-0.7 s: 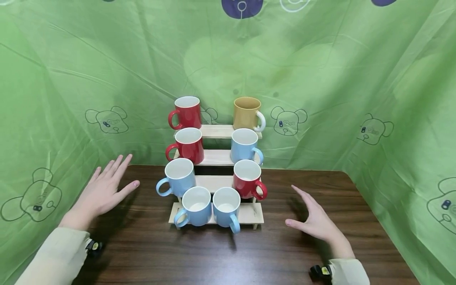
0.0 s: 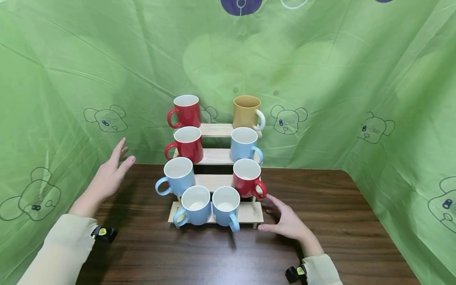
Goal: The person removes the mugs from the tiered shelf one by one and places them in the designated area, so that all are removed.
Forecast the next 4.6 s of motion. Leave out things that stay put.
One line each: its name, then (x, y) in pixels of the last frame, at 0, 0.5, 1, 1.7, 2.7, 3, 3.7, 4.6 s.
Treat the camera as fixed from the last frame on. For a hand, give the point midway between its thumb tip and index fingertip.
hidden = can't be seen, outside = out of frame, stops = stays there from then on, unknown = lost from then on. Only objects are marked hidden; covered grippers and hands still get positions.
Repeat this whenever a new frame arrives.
red mug: (187, 112) (187, 112) (187, 112) (187, 112) (187, 111) (187, 111) (181, 103) (172, 105)
left hand: (124, 147) (130, 128) (154, 111) (175, 101) (183, 104) (184, 104) (178, 97) (168, 99)

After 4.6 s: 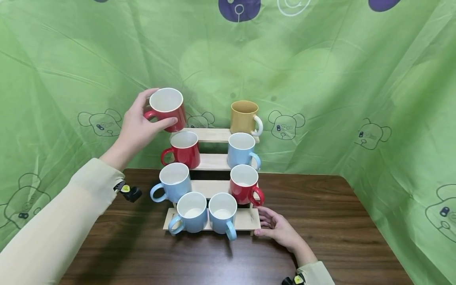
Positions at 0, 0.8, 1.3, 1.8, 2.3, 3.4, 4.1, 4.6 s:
red mug: (168, 109) (120, 135) (109, 158) (115, 168) (121, 173) (123, 180) stops
left hand: (164, 103) (114, 133) (102, 155) (109, 165) (116, 171) (117, 178) stops

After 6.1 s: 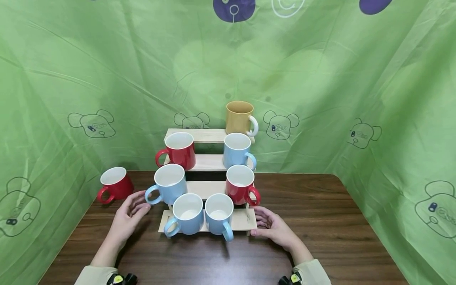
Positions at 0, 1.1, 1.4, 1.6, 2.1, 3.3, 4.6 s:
left hand: (144, 201) (162, 219) stops

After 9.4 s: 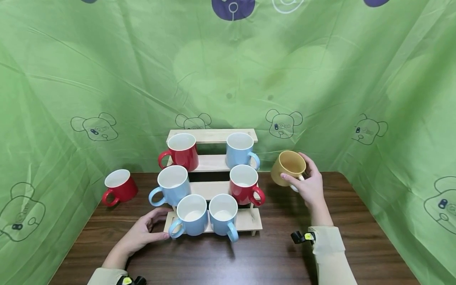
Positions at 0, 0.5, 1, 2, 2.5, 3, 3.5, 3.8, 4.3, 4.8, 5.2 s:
yellow mug with white handle: (289, 168) (288, 173) (289, 177) (286, 180) (285, 180) (285, 180) (284, 180) (282, 180) (279, 182) stops
right hand: (292, 165) (290, 169) (291, 173) (287, 177) (287, 177) (286, 178) (286, 178) (284, 179) (286, 175) (291, 161) (285, 140)

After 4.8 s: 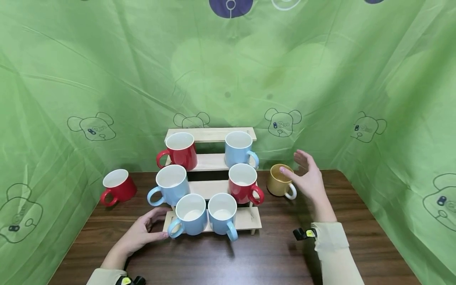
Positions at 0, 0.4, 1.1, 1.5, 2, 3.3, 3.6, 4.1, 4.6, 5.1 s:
right hand: (290, 159) (284, 138) (260, 129) (245, 132) (239, 138) (235, 143) (235, 143) (235, 143) (236, 142) (241, 138)

